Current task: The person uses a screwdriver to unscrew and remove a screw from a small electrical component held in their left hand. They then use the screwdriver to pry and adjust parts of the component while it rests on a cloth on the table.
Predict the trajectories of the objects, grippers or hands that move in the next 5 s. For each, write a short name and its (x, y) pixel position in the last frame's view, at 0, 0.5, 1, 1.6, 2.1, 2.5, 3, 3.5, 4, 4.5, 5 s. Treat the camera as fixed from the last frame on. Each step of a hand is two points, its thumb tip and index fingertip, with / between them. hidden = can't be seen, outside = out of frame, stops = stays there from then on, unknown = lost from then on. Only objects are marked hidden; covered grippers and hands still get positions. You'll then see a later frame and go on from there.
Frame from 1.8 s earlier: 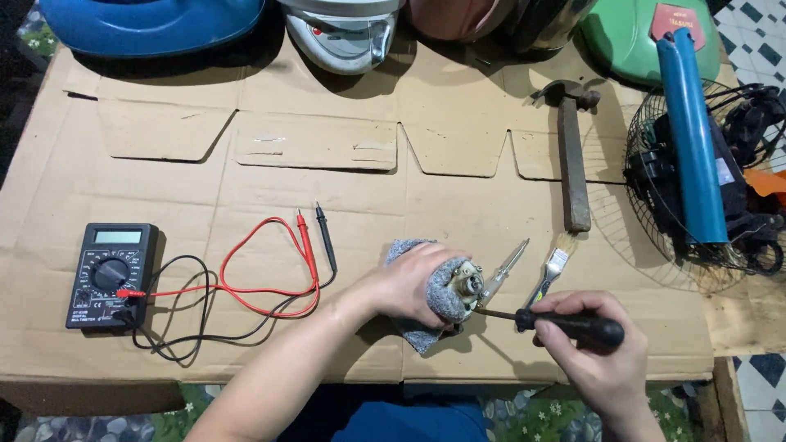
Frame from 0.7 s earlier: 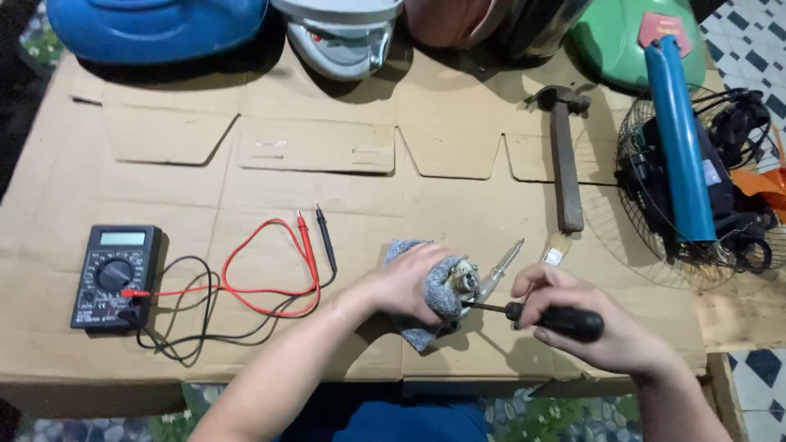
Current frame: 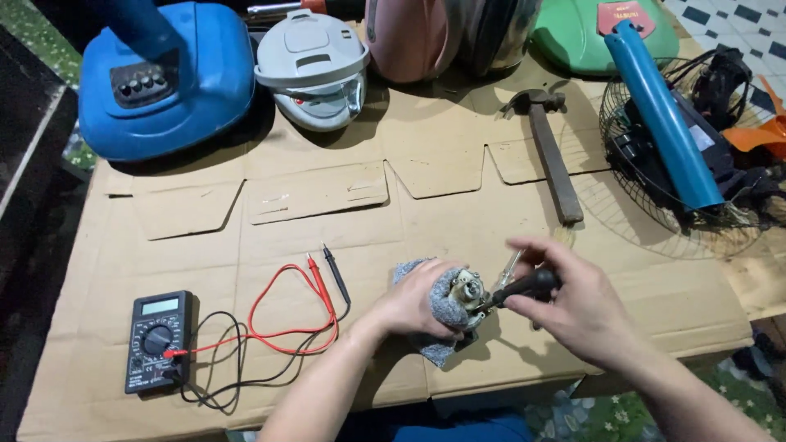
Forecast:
black-handled screwdriver: (518, 290) (505, 288) (501, 289) (503, 292) (506, 292) (505, 295) (505, 287) (499, 284) (496, 297) stops
right hand: (515, 306)/(510, 245) (523, 280)/(505, 267) (541, 292)/(507, 282) (525, 293)/(506, 272) (552, 290)/(501, 272) (514, 278)/(524, 276) (522, 280)/(507, 254) (506, 285)/(487, 250) (541, 300)/(506, 301) (540, 310)/(482, 289) (504, 285)/(502, 279)

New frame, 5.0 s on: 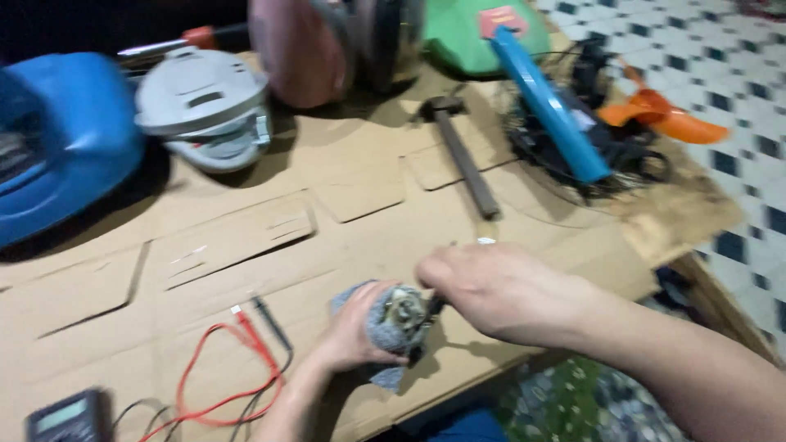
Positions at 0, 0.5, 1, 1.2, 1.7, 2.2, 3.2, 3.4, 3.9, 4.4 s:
black-handled screwdriver: (436, 303) (434, 307) (437, 312) (446, 306) (451, 301) (456, 304) (461, 294) (453, 301) (459, 292) (466, 307)
right hand: (440, 293)/(438, 287) (453, 310)/(422, 296) (479, 313)/(457, 327) (486, 296)/(452, 304) (466, 307)/(452, 291) (451, 302)/(490, 279) (438, 302)/(495, 279) (452, 299)/(469, 280) (445, 296)/(458, 240) (456, 315)/(458, 269)

